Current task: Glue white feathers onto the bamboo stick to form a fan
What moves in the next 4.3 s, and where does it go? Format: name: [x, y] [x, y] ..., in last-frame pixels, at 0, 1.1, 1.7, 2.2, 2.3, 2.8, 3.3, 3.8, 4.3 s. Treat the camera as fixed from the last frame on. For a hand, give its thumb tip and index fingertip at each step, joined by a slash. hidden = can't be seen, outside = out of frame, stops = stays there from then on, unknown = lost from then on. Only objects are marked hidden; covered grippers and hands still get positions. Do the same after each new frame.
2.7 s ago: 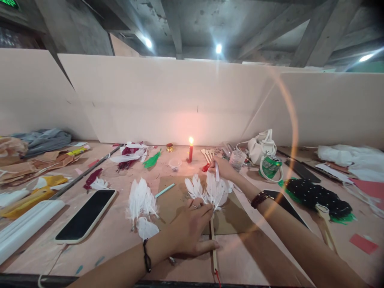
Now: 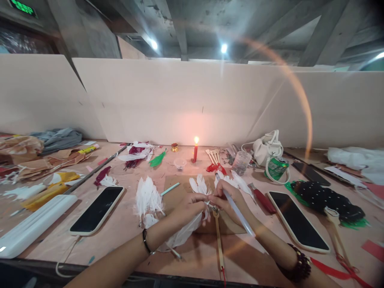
translucent glue stick: [238, 212] [208, 147] [207, 148] [207, 147] [207, 148] [207, 147] [208, 146] [218, 141] [257, 196]
single white feather: [185, 232] [190, 238] [190, 237] [191, 236] [191, 236] [191, 236] [191, 236] [193, 233] [196, 234]
left hand: [210, 207]/[215, 209] [215, 213]/[217, 215] [215, 211]/[216, 214] [215, 209]/[216, 211] [215, 209]/[216, 210] [216, 209]/[215, 211] [214, 207]/[213, 208] [212, 201]/[209, 202] [214, 201]/[210, 207]
right hand: [209, 195]/[221, 198] [207, 140]/[208, 140] [205, 141]/[207, 142] [206, 141]/[207, 142] [205, 140]/[208, 142] [206, 141]/[208, 142] [207, 140]/[209, 142] [220, 140]/[219, 141] [219, 193]/[224, 192]

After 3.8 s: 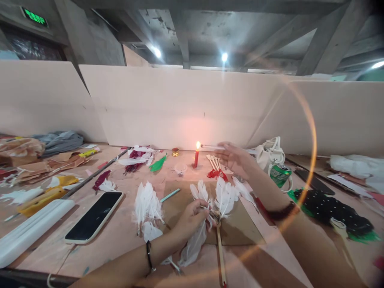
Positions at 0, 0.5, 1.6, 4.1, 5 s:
translucent glue stick: [221, 148] [261, 206] [259, 218] [242, 206] [236, 185]
single white feather: [194, 244] [197, 246] [194, 249] [216, 190] [223, 186]
left hand: [214, 210]/[210, 210] [217, 210]/[212, 216] [220, 214]/[215, 220] [219, 213]/[212, 224] [228, 250]/[217, 219]
right hand: [223, 147]/[221, 147] [222, 201]/[227, 201] [221, 207]/[226, 210] [222, 197]/[225, 198] [222, 188]/[231, 183]

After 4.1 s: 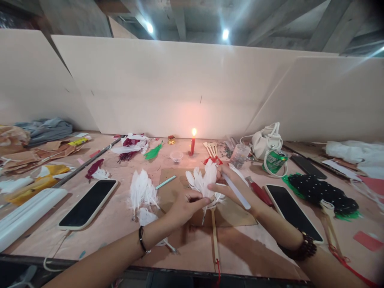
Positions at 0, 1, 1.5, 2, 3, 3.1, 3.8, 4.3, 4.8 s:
translucent glue stick: [236, 191] [231, 171] [229, 176] [226, 179] [224, 178] [225, 177] [228, 174] stops
single white feather: [210, 176] [218, 172] [217, 174] [215, 174] stops
left hand: [213, 199]/[206, 209] [221, 231]/[211, 203] [217, 229]/[216, 202] [216, 228]/[217, 204] [218, 228]/[220, 204] [218, 228]/[220, 205] [220, 229]/[220, 208] [219, 228]/[218, 206] [219, 227]/[218, 203]
right hand: [216, 182]/[219, 184] [217, 174]/[226, 170] [215, 176]/[224, 171] [215, 176]/[222, 173] [216, 172]/[223, 169] [219, 170]/[225, 168] stops

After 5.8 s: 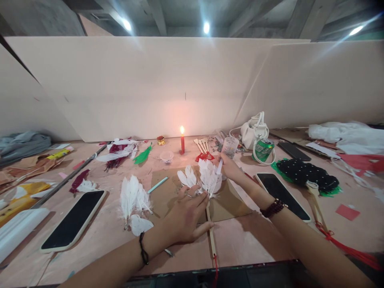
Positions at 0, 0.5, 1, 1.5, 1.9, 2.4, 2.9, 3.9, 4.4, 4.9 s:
translucent glue stick: [219, 168] [219, 168] [215, 164] [215, 164] [215, 164] [231, 159] [238, 170] [234, 192] stops
right hand: [212, 160]/[219, 162] [210, 161]/[218, 163] [206, 163]/[212, 158] [207, 159]/[208, 153] [207, 159]/[208, 153] [215, 150]/[220, 156] [225, 155]/[227, 163] [219, 170]/[221, 171] stops

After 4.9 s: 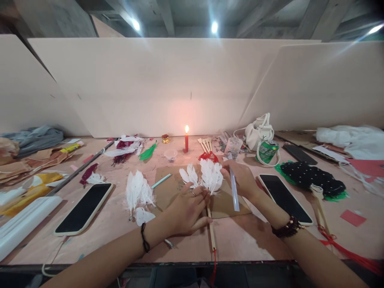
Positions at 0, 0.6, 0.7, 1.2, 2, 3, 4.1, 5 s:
translucent glue stick: [234, 190] [232, 192] [231, 191] [230, 191] [230, 192] [234, 187] [226, 214] [221, 214]
left hand: [214, 222]/[212, 199] [214, 221]/[212, 184] [215, 222]/[214, 186] [214, 217]/[210, 198] [215, 220]/[210, 186] [216, 221]/[213, 186] [202, 195]/[203, 196] [195, 188]/[201, 186]
right hand: [220, 169]/[221, 170] [217, 172]/[220, 174] [217, 171]/[220, 174] [216, 172]/[219, 175] [215, 172]/[218, 175] [219, 168]/[222, 171] [211, 194]/[213, 197] [211, 199]/[213, 204]

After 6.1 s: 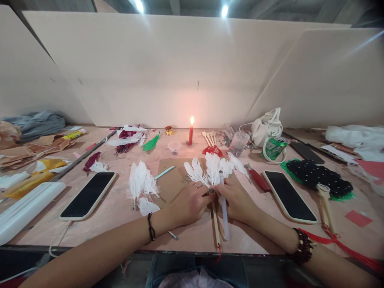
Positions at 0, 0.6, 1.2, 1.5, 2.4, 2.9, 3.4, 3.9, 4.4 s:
translucent glue stick: [224, 206] [227, 210] [225, 209] [228, 208] [219, 203] [220, 206] [221, 206] [228, 199] [225, 199]
left hand: [208, 200]/[213, 199] [208, 200]/[212, 201] [208, 200]/[211, 202] [208, 200]/[212, 201] [207, 202]/[208, 203] [208, 203]/[206, 205] [207, 205]/[206, 207] [191, 168]/[198, 166] [234, 116]/[245, 110]
right hand: [221, 199]/[217, 198] [221, 198]/[218, 199] [220, 201]/[220, 202] [221, 196]/[218, 196] [218, 196]/[215, 196] [216, 199]/[214, 199] [218, 197]/[218, 198] [222, 189]/[220, 189] [219, 191]/[218, 190]

